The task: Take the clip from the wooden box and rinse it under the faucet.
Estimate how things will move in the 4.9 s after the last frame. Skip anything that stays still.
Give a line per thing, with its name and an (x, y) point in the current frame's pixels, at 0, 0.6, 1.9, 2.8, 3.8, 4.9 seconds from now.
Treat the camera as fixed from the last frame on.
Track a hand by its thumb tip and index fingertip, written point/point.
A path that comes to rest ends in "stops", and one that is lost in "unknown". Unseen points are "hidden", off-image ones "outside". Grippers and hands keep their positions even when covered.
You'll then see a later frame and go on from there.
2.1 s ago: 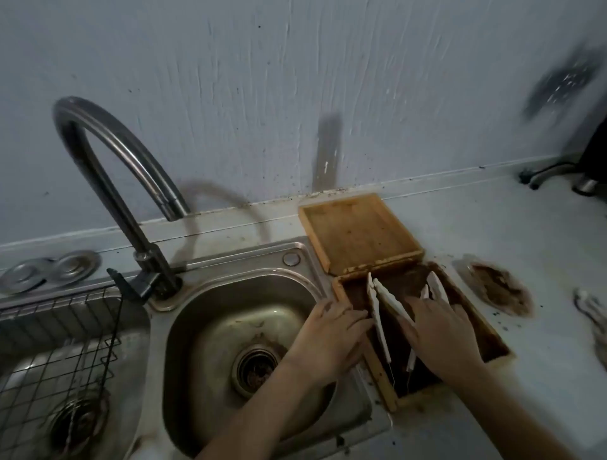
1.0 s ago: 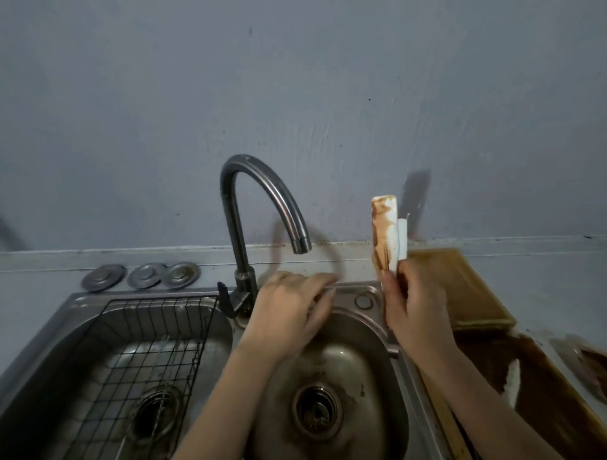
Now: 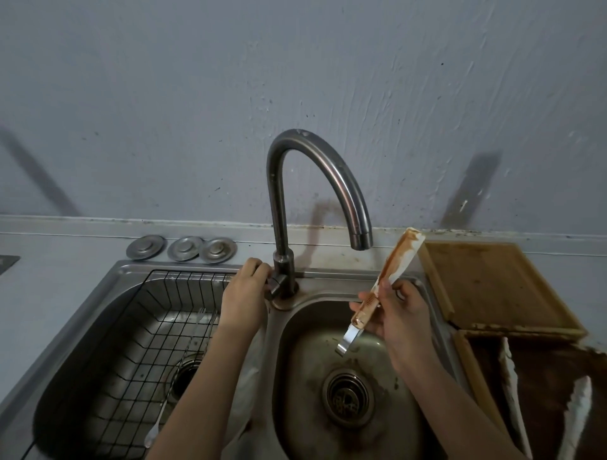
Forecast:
white plastic tongs: (383, 287) (383, 289) (371, 278) (365, 285) (366, 291) (364, 281)
left hand: (262, 288)/(267, 281) (254, 294)/(258, 289) (333, 308)/(345, 309) (321, 312)/(334, 315) (314, 307)/(326, 304) (346, 330)/(351, 332)
right hand: (381, 280)/(373, 283) (383, 280)/(375, 285) (342, 286)/(360, 274) (345, 294)/(345, 289) (351, 290)/(344, 287) (360, 291)/(358, 282)

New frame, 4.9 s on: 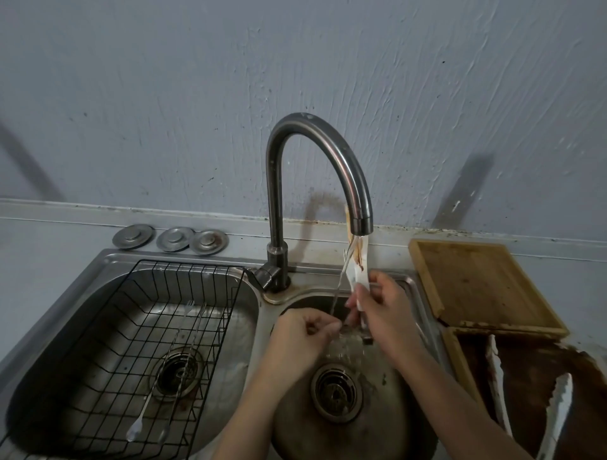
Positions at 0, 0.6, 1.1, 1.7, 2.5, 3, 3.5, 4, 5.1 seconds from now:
white plastic tongs: (359, 275) (327, 298) (340, 303) (365, 323) (377, 337) (383, 324) (386, 328) (383, 323) (365, 318)
left hand: (339, 323)/(344, 325) (345, 307)/(346, 297) (337, 299)/(357, 305) (313, 301)/(359, 333) (315, 309)/(334, 335) (308, 290)/(327, 301) (323, 292)/(337, 288) (344, 308)/(335, 284) (318, 265)/(328, 260)
right hand: (355, 285)/(353, 276) (336, 283)/(339, 292) (340, 292)/(362, 300) (370, 314)/(386, 324) (378, 332)/(389, 335) (401, 326)/(405, 309) (423, 311)/(417, 323) (417, 320)/(409, 322) (393, 314)/(379, 316)

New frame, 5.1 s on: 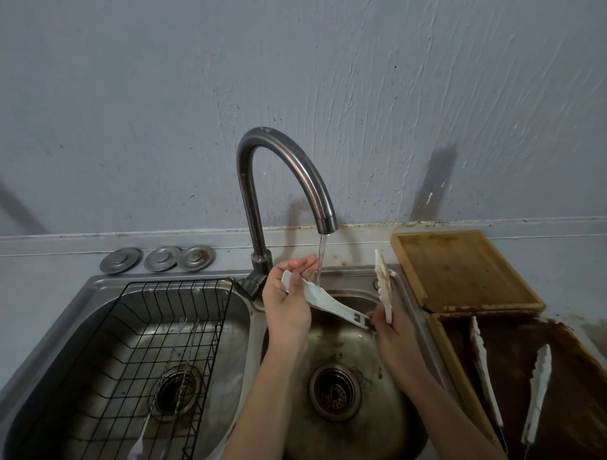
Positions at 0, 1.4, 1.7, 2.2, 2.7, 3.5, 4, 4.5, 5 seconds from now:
white plastic tongs: (346, 313) (343, 325) (338, 321) (314, 292) (304, 300) (332, 325) (343, 332) (360, 334) (363, 338)
left hand: (297, 267)/(304, 262) (306, 282)/(308, 282) (292, 295)/(297, 295) (317, 304)/(324, 299) (306, 307)/(322, 298) (309, 311)/(329, 316) (326, 314)/(338, 328) (332, 320)/(353, 346) (298, 317)/(350, 347)
right hand: (374, 306)/(362, 311) (369, 312)/(366, 332) (364, 302)/(362, 321) (335, 308)/(335, 309) (316, 302)/(321, 325) (342, 310)/(364, 343) (355, 317)/(380, 347) (378, 320)/(397, 347) (381, 327)/(403, 351)

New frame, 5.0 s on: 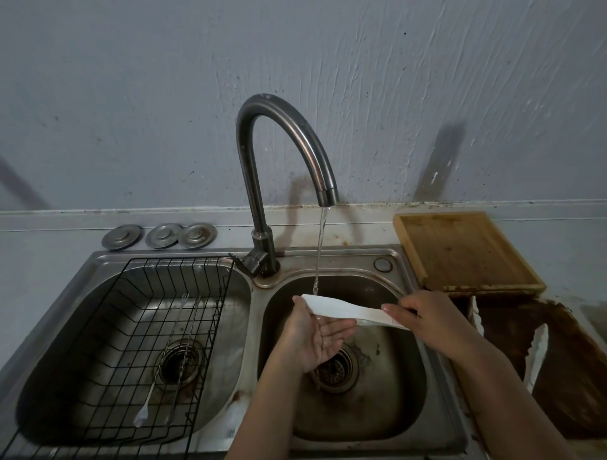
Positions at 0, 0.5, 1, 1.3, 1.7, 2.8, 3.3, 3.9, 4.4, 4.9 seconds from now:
white plastic tongs: (362, 314) (367, 303) (368, 304) (367, 303) (371, 300) (330, 299) (328, 281) (346, 287) (335, 272) (314, 289)
left hand: (299, 293)/(350, 323) (304, 272)/(330, 294) (313, 276)/(327, 283) (318, 291)/(331, 285) (323, 288)/(327, 287) (294, 266)/(300, 264) (294, 265)/(328, 266) (314, 270)/(316, 265) (290, 275)/(304, 272) (308, 299)/(331, 298)
right hand: (380, 304)/(402, 327) (391, 283)/(399, 277) (383, 292)/(398, 290) (392, 296)/(404, 288) (390, 299)/(404, 293) (328, 318)/(345, 304) (329, 284)/(341, 283) (340, 293)/(354, 278) (343, 261)/(356, 248) (304, 232)/(291, 243)

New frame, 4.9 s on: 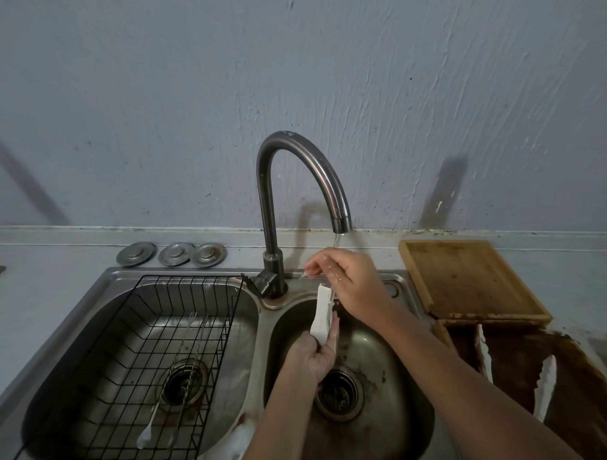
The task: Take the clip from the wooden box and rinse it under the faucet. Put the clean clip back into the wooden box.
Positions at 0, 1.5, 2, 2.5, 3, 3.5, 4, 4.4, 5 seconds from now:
white plastic tongs: (323, 311) (334, 317) (340, 286) (343, 374) (387, 320) (462, 274) (454, 276) stops
white plastic tongs: (515, 379) (515, 379) (515, 379) (515, 379) (515, 379) (515, 379) (515, 379) (515, 379) (517, 359)
metal faucet lever: (250, 285) (255, 278) (259, 275) (261, 278) (253, 277) stops
left hand: (316, 321)/(338, 321) (254, 289)/(250, 278) (255, 283)/(251, 270) (259, 282)/(254, 270) (297, 291)/(267, 278) (416, 298)/(432, 285) (410, 314)/(430, 284) (435, 343)/(454, 324) (425, 378)/(460, 347)
right hand: (317, 255)/(304, 265) (336, 293)/(321, 324) (338, 296)/(340, 295) (334, 355)/(358, 350) (380, 319)/(405, 334) (457, 278)/(477, 264) (452, 284)/(466, 270) (510, 323)/(513, 313) (497, 363)/(504, 378)

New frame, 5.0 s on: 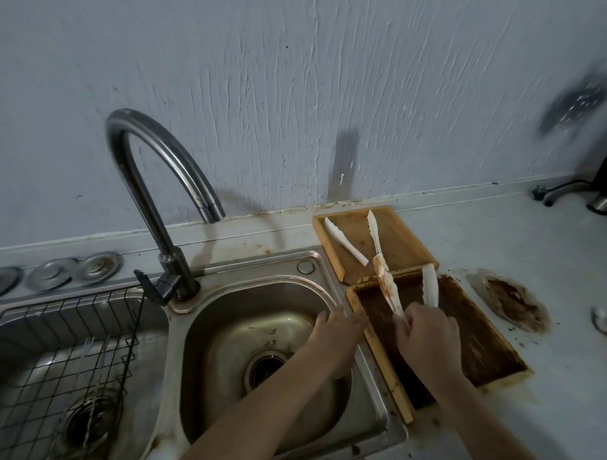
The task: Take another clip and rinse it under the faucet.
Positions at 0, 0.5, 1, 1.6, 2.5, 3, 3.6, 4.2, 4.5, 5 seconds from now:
white plastic tongs: (408, 308) (323, 294) (268, 284) (262, 283) (264, 285) (250, 274) (236, 286) (236, 292) (234, 289) (239, 300)
metal faucet lever: (147, 285) (147, 285) (145, 282) (145, 285) (139, 290) stops
left hand: (340, 344)/(366, 308) (257, 276)/(268, 263) (149, 273)/(138, 259) (145, 274)/(145, 280) (139, 283)/(143, 287) (221, 295)/(220, 280) (245, 338)/(251, 310) (235, 298)/(252, 303) (243, 305)/(252, 298) (241, 304)/(255, 305)
right hand: (394, 315)/(400, 327) (335, 271)/(317, 275) (283, 269)/(256, 279) (275, 270)/(257, 277) (274, 273)/(252, 280) (249, 267)/(243, 277) (226, 288)/(228, 290) (235, 295)/(231, 297) (234, 288)/(232, 289) (233, 289)/(230, 302)

